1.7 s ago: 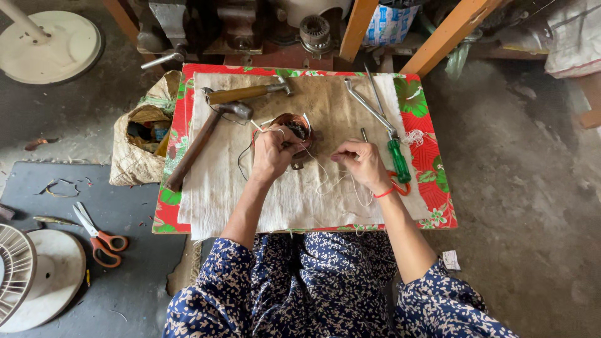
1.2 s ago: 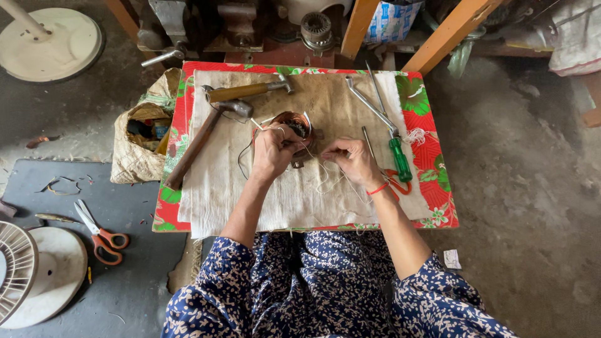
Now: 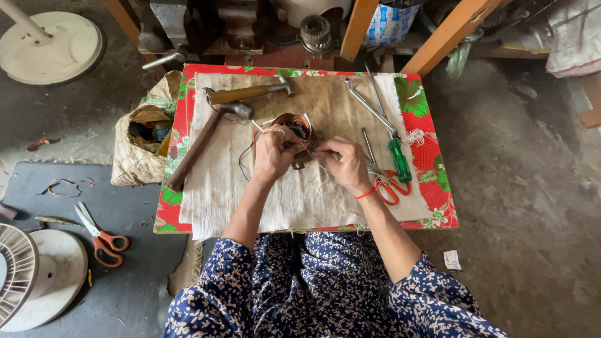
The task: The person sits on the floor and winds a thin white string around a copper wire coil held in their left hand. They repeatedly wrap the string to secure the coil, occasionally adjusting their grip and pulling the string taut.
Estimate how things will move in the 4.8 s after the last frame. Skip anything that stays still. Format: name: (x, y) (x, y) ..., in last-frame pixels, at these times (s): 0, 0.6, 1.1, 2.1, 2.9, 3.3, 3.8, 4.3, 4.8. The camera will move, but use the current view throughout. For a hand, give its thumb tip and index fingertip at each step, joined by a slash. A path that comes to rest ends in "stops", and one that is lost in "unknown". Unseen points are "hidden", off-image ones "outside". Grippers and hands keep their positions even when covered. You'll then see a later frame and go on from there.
thin white string: (319, 163) (321, 179) (324, 176) (325, 165) stops
right hand: (319, 154)/(318, 151) (309, 148)/(308, 126) (308, 147)/(298, 130) (299, 125)/(295, 130) (305, 132)/(299, 133) (303, 132)/(298, 132) (301, 133)/(295, 138) (298, 131)/(303, 135) (306, 128)/(300, 128)

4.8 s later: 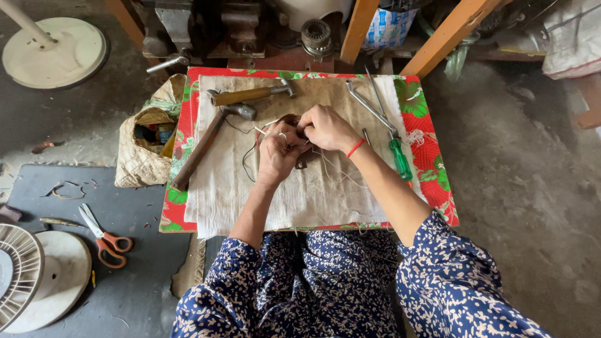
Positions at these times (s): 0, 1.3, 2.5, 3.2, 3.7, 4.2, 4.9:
thin white string: (326, 161) (327, 161) (322, 160) (322, 156) (324, 153) (312, 151) (307, 152)
right hand: (308, 128)/(302, 128) (337, 138)/(338, 130) (328, 152)/(327, 143) (334, 150)/(335, 135) (336, 149)/(336, 137) (315, 165)/(315, 144) (312, 173)/(309, 138)

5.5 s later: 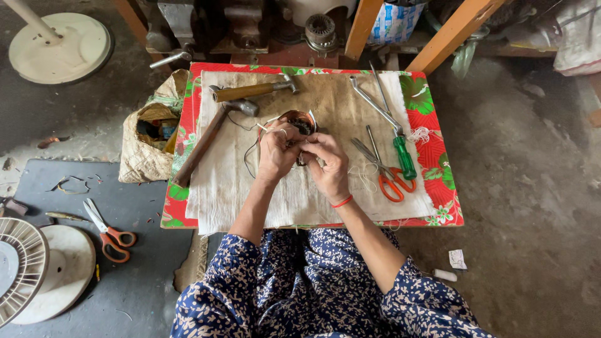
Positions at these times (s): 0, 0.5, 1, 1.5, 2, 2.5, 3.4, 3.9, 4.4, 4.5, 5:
thin white string: (305, 144) (327, 143) (392, 164) (319, 147) (347, 138) (343, 159) (326, 140) (329, 151) (314, 149) (313, 149) (319, 143)
right hand: (306, 155)/(304, 144) (335, 155)/(338, 154) (573, 157)/(578, 158) (330, 156)/(336, 146) (383, 139)/(379, 142) (380, 138)/(393, 129) (337, 147)/(329, 151) (357, 129)/(346, 136) (313, 156)/(315, 152) (316, 152)/(318, 152) (319, 144)/(325, 146)

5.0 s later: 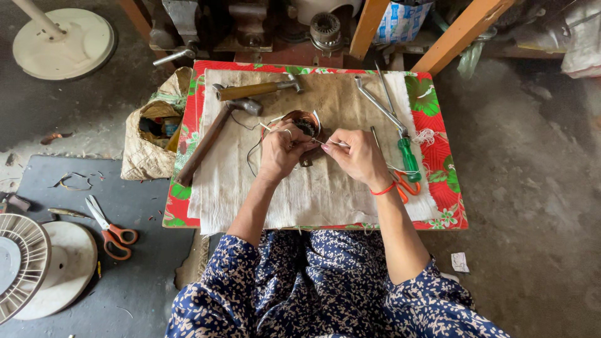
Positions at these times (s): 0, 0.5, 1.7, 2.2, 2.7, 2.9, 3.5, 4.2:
thin white string: (324, 144) (321, 134) (309, 134) (311, 131) (309, 133) (306, 133) (351, 155) (307, 132)
right hand: (325, 145)/(330, 147) (326, 124)/(332, 137) (309, 114)/(319, 126) (311, 105)/(320, 119) (308, 109)/(318, 123) (304, 111)/(314, 124) (290, 153)/(302, 162) (304, 102)/(317, 115)

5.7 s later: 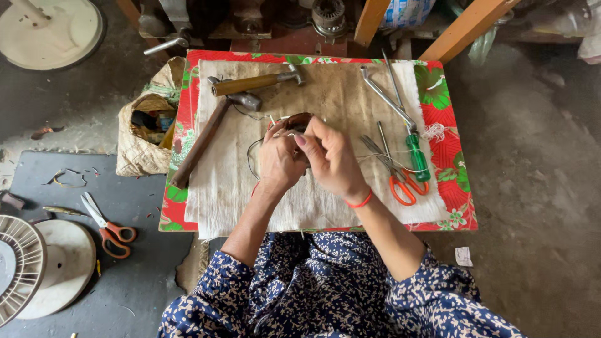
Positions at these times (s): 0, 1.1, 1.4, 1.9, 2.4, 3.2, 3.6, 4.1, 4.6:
thin white string: (296, 134) (360, 172) (347, 169) (335, 167) (337, 163) (343, 171) (342, 169) (335, 164) (321, 156)
right hand: (299, 137)/(311, 150) (404, 158)/(411, 171) (355, 151)/(362, 157) (349, 155)/(356, 156) (349, 158)/(354, 159) (358, 152)/(358, 151) (349, 155)/(350, 155) (342, 153)/(341, 153) (327, 157)/(325, 156)

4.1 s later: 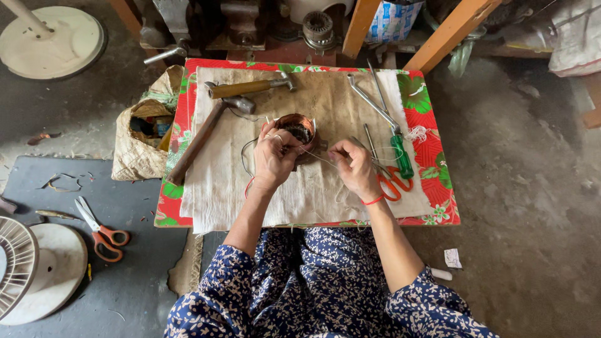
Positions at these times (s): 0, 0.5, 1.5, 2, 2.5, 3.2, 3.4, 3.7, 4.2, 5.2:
thin white string: (326, 161) (312, 155) (342, 187) (340, 185) (315, 153) (315, 150) (317, 153) (307, 155) (313, 155) (401, 144)
right hand: (333, 152)/(331, 152) (318, 155)/(316, 154) (311, 159)/(306, 142) (308, 143)/(298, 130) (313, 118)/(302, 113) (321, 159)/(329, 132) (319, 163)/(329, 135) (313, 174)/(318, 149) (307, 170)/(318, 149) (565, 148)/(531, 127)

